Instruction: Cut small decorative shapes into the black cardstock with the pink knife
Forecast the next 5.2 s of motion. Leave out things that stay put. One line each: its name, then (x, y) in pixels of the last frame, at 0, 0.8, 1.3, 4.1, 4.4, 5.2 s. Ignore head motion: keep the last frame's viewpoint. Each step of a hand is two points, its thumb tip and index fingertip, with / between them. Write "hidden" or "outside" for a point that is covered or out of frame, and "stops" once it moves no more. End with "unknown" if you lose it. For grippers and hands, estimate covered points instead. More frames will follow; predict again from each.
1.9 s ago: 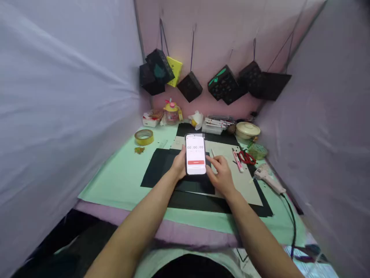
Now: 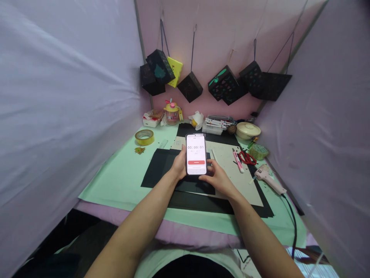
smartphone: (196, 154) (202, 150) (198, 154) (152, 113) stops
notched black cardstock sheet: (170, 170) (170, 170) (170, 170) (170, 170) (170, 170) (179, 168)
left hand: (184, 145)/(199, 147) (194, 147)/(202, 148) (194, 162)/(196, 151) (146, 111)/(147, 113) (189, 153)/(191, 146) (207, 216)/(208, 182)
right hand: (200, 177)/(204, 164) (201, 166)/(207, 158) (199, 162)/(204, 156) (201, 169)/(200, 168) (203, 165)/(202, 165) (220, 159)/(221, 155)

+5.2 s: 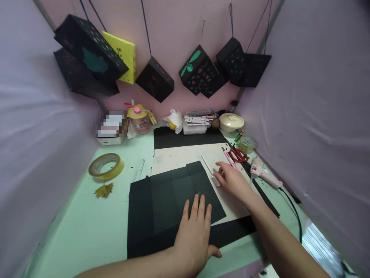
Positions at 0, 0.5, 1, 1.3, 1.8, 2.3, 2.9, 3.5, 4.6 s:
notched black cardstock sheet: (172, 205) (172, 208) (171, 199) (175, 203) (176, 205) (183, 197) (181, 192) stops
pink craft knife: (230, 159) (230, 159) (230, 159) (228, 157) (213, 173) (219, 168) (215, 162) stops
white pen: (209, 170) (217, 162) (213, 159) stops
left hand: (223, 255)/(211, 204) (222, 262)/(212, 209) (201, 241)/(201, 200) (163, 202)/(159, 178) (147, 196)/(137, 187) (155, 172)/(152, 164) (223, 222)/(214, 191) (223, 222)/(215, 193) unknown
right hand: (217, 172)/(215, 164) (218, 168)/(212, 163) (228, 163)/(228, 161) (233, 165)/(234, 160) (214, 174)/(207, 171) (217, 171)/(217, 156) (215, 169)/(212, 170) (215, 167)/(211, 173) (215, 170)/(210, 170)

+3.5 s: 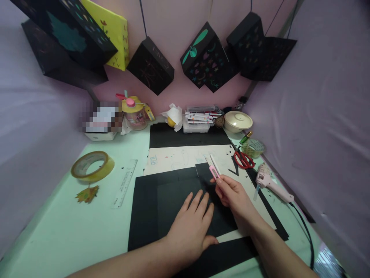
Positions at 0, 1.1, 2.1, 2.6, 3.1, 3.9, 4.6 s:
pink craft knife: (216, 175) (216, 173) (242, 170) (238, 184) (231, 179) (224, 178) (222, 178)
right hand: (217, 177)/(211, 182) (215, 180)/(210, 178) (247, 194)/(230, 163) (226, 178)/(221, 170) (212, 176)/(212, 178) (209, 177)/(212, 181) (207, 177)/(210, 182)

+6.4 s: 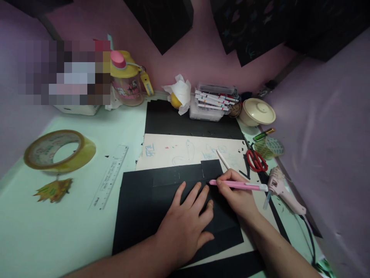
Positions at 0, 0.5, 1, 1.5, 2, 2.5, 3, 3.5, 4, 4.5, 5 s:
pink craft knife: (238, 185) (239, 184) (239, 184) (238, 187) (237, 187) (239, 186) (248, 186) (240, 188) (236, 190) (234, 191) (232, 195)
right hand: (218, 180)/(220, 185) (218, 179)/(221, 185) (219, 179)/(222, 185) (217, 180)/(220, 186) (217, 182)/(220, 188) (218, 181)/(222, 187) (226, 176)/(229, 187) (219, 180)/(217, 178) (215, 180)/(215, 182) (213, 181)/(213, 182) (211, 183)/(211, 184)

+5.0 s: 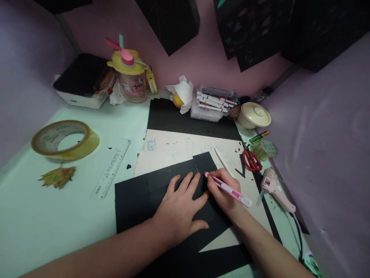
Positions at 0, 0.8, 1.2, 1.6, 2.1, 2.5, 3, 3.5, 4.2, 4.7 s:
pink craft knife: (228, 189) (224, 197) (224, 198) (226, 200) (226, 194) (225, 194) (224, 200) (226, 195) (223, 196) (221, 198)
left hand: (209, 225)/(208, 192) (209, 225)/(204, 198) stops
right hand: (209, 177)/(209, 179) (207, 180)/(207, 184) (208, 182)/(207, 186) (209, 183)/(208, 189) (209, 180)/(208, 182) (207, 180)/(208, 183) (208, 182)/(208, 188) (209, 181)/(209, 183) (207, 180)/(207, 182) (208, 180)/(207, 186)

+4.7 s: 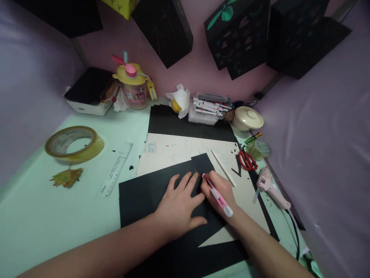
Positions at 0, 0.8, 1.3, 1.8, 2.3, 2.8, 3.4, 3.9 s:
pink craft knife: (217, 195) (220, 194) (239, 177) (232, 176) stops
left hand: (207, 220)/(204, 195) (206, 220)/(203, 195) (202, 227)/(209, 199) stops
right hand: (205, 179)/(204, 184) (205, 180)/(204, 183) (220, 175)/(216, 172) (217, 183)/(214, 181) stops

